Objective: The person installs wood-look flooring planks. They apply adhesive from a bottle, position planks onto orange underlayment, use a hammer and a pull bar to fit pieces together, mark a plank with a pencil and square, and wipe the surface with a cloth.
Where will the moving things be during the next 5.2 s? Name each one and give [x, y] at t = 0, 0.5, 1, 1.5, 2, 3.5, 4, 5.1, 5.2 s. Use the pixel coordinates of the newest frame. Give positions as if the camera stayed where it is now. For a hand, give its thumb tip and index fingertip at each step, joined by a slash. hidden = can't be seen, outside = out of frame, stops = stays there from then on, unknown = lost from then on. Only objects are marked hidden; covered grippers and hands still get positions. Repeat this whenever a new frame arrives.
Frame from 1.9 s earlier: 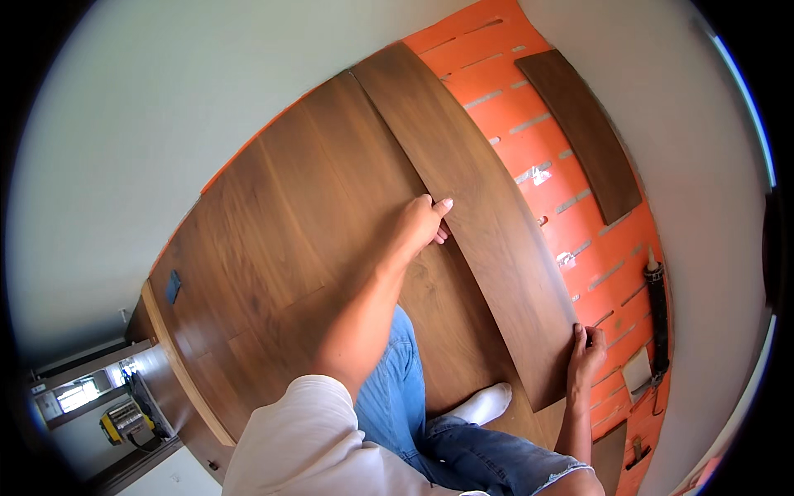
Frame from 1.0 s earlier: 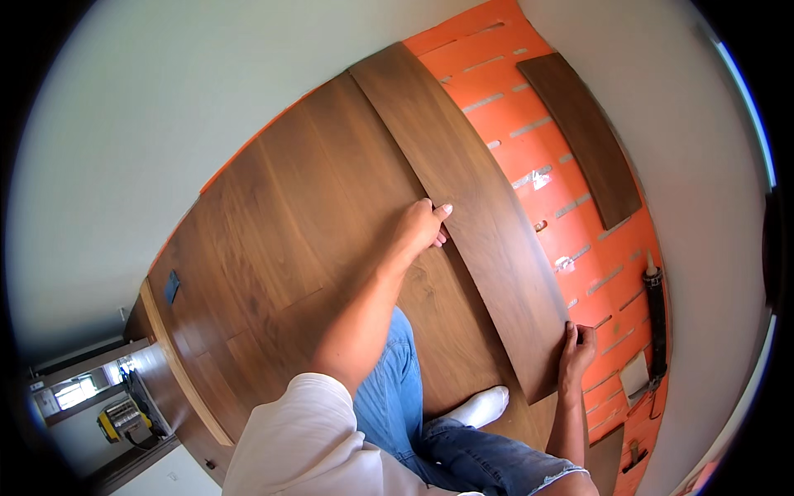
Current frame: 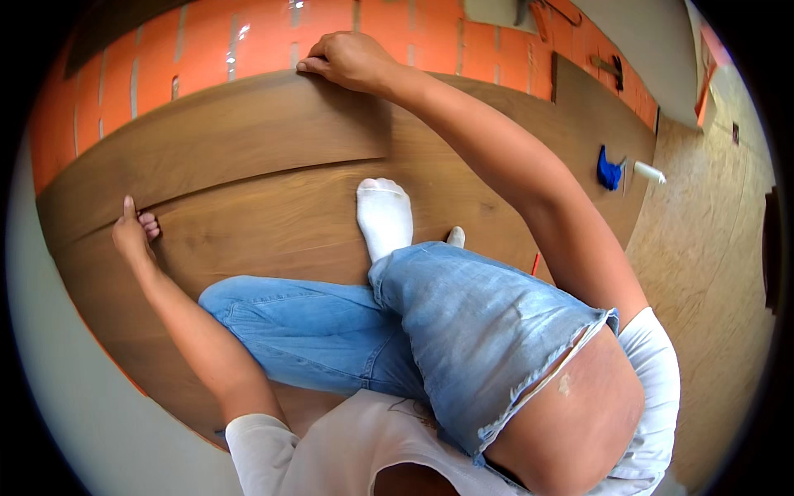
long wood-look floor plank: [223, 134] [206, 110] [189, 137] [121, 187] [98, 203] [104, 200] [112, 203] [158, 94] [213, 41]
left hand: [128, 196]/[141, 213] [121, 184]/[131, 200] [128, 210]/[123, 225] [122, 272]/[110, 270] [128, 270]/[118, 272] [122, 277]/[114, 276] [123, 276]/[115, 275] [127, 285]/[119, 289] [146, 287]/[138, 291]
right hand: [302, 69]/[312, 63] [415, 101]/[415, 97] [378, 121]/[391, 123] [401, 135]/[416, 139] [303, 35]/[323, 28] [198, 112]/[234, 98] [204, 105]/[236, 98] [411, 31]/[441, 71] [486, 36]/[514, 87]

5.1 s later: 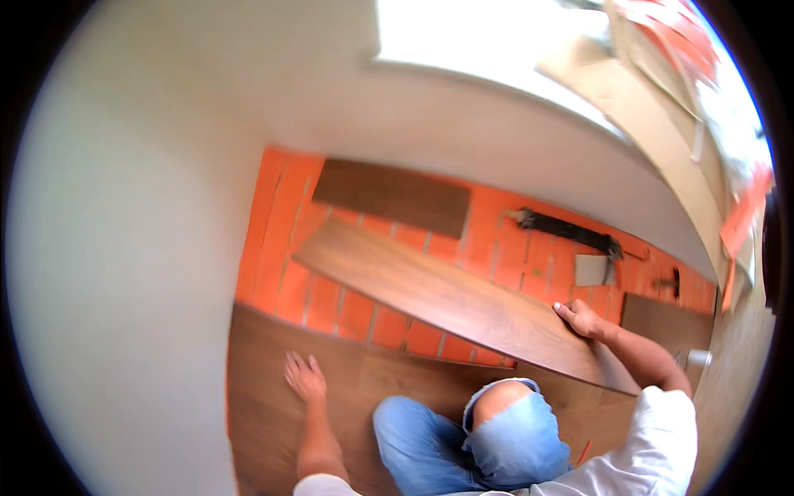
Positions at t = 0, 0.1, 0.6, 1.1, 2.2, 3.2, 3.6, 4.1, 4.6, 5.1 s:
long wood-look floor plank: [453, 301] [502, 307] [636, 391] [590, 474] [638, 457] [411, 377] [386, 318] [374, 341] [343, 407] [314, 452]
claw hammer: [666, 284] [666, 284] [666, 284] [666, 284] [666, 284] [666, 284] [652, 256] [611, 270] [460, 280] [457, 282]
left hand: [304, 363]/[290, 360] [321, 374]/[306, 371] [399, 388]/[394, 393] [424, 420]/[416, 433] [680, 428]/[691, 386] [429, 365]/[412, 381] [398, 347]/[391, 364] [367, 384]/[368, 388] [337, 428]/[344, 428] [329, 460]/[329, 458]
right hand: [556, 304]/[562, 321] [585, 313]/[593, 333] [654, 388]/[646, 406] outside [686, 426]/[672, 436] [650, 280]/[650, 282] [652, 254]/[649, 257] [612, 267]/[613, 265] [465, 260]/[460, 260] [461, 255]/[452, 256]

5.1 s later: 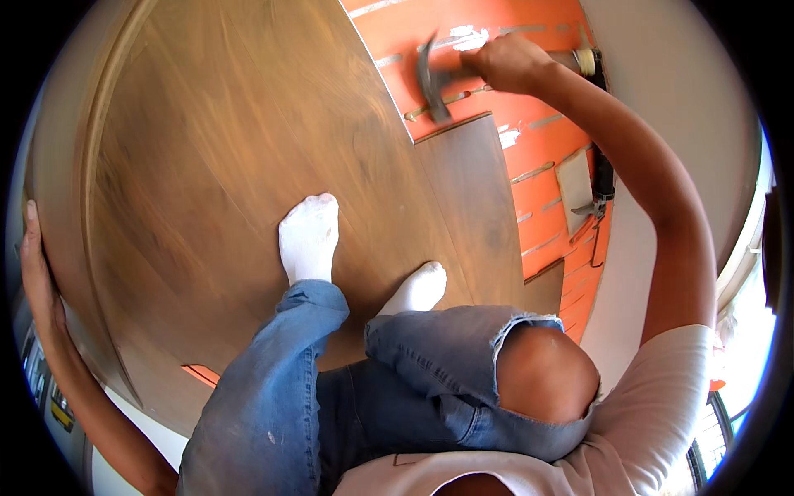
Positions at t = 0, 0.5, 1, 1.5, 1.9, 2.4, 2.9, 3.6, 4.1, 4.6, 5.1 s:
long wood-look floor plank: [65, 174] [78, 170] [73, 180] [77, 181] [73, 179] [67, 189] [74, 190] [76, 189] [103, 165] [132, 118] [308, 59]
claw hammer: [474, 72] [472, 63] [483, 68] [479, 62] [474, 56] [467, 21] [483, 64] [479, 59] [478, 65] [547, 111] [551, 114]
left hand: [29, 212]/[46, 201] [33, 196]/[46, 187] [31, 190]/[41, 180] [32, 186]/[43, 175] [32, 185]/[38, 172] [36, 173]/[51, 163] [32, 176]/[45, 160] [36, 175]/[55, 166] [48, 160]/[71, 155] [52, 157]/[76, 156] [164, 13]/[113, 49]
right hand: [490, 72]/[477, 60] [488, 62]/[473, 53] [496, 64]/[484, 54] [496, 60]/[480, 53] [489, 56]/[473, 45] [484, 45]/[484, 39] [500, 58]/[487, 51] [501, 52]/[486, 44] [495, 68]/[485, 57] [543, 122]/[545, 121] [545, 117]/[553, 116]

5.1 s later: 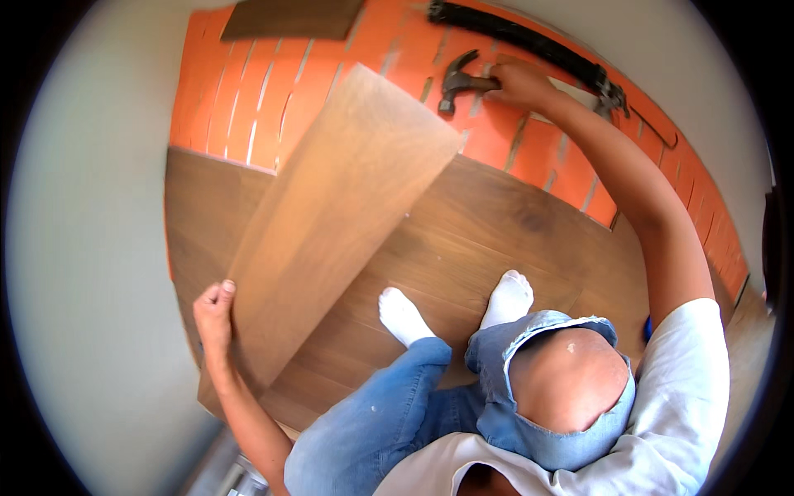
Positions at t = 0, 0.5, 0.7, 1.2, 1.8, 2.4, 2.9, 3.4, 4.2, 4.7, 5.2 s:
long wood-look floor plank: [316, 236] [320, 121] [348, 139] [397, 139] [307, 144] [286, 116] [284, 121] [287, 119] [274, 119] [257, 114] [118, 182]
claw hammer: [494, 84] [465, 66] stops
left hand: [228, 279]/[220, 305] [215, 113]/[215, 122] [218, 128]/[210, 129] [299, 98]/[284, 108] [338, 97]/[310, 99] [270, 78]/[254, 81] [261, 86]/[240, 91] [265, 88]/[246, 93] [291, 88]/[279, 89] [280, 85]/[263, 88] [177, 110]/[159, 127]
right hand: [491, 93]/[497, 82] [539, 175]/[538, 167] [558, 243]/[559, 237] [630, 282]/[639, 277] [590, 182]/[593, 163] [427, 119]/[434, 117] [410, 113]/[414, 111] [412, 113]/[417, 111] [440, 123]/[447, 119] [439, 124]/[442, 117] [547, 122]/[560, 124]

